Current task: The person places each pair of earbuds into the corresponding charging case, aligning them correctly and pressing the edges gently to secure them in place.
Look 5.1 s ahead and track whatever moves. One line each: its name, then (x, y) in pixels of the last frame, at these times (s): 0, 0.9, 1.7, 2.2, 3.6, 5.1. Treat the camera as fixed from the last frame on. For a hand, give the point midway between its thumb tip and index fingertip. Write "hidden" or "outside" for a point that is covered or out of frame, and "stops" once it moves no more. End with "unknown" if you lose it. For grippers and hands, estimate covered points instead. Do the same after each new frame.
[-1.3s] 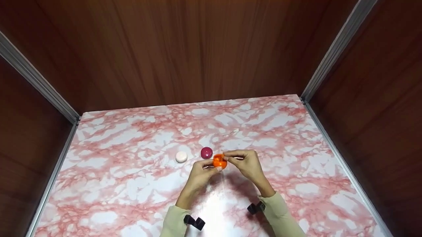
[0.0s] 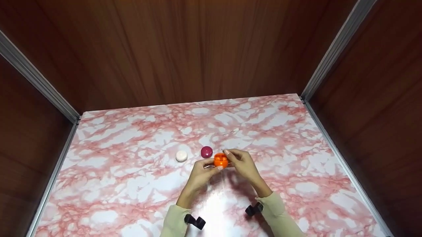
orange earbud charging case: (221, 161) (220, 161) (220, 162) (221, 161) (231, 151) (231, 151)
left hand: (225, 162) (225, 162) (225, 161) (226, 161) (235, 152) (232, 150)
right hand: (226, 150) (224, 150) (224, 154) (226, 155) (237, 145) (239, 143)

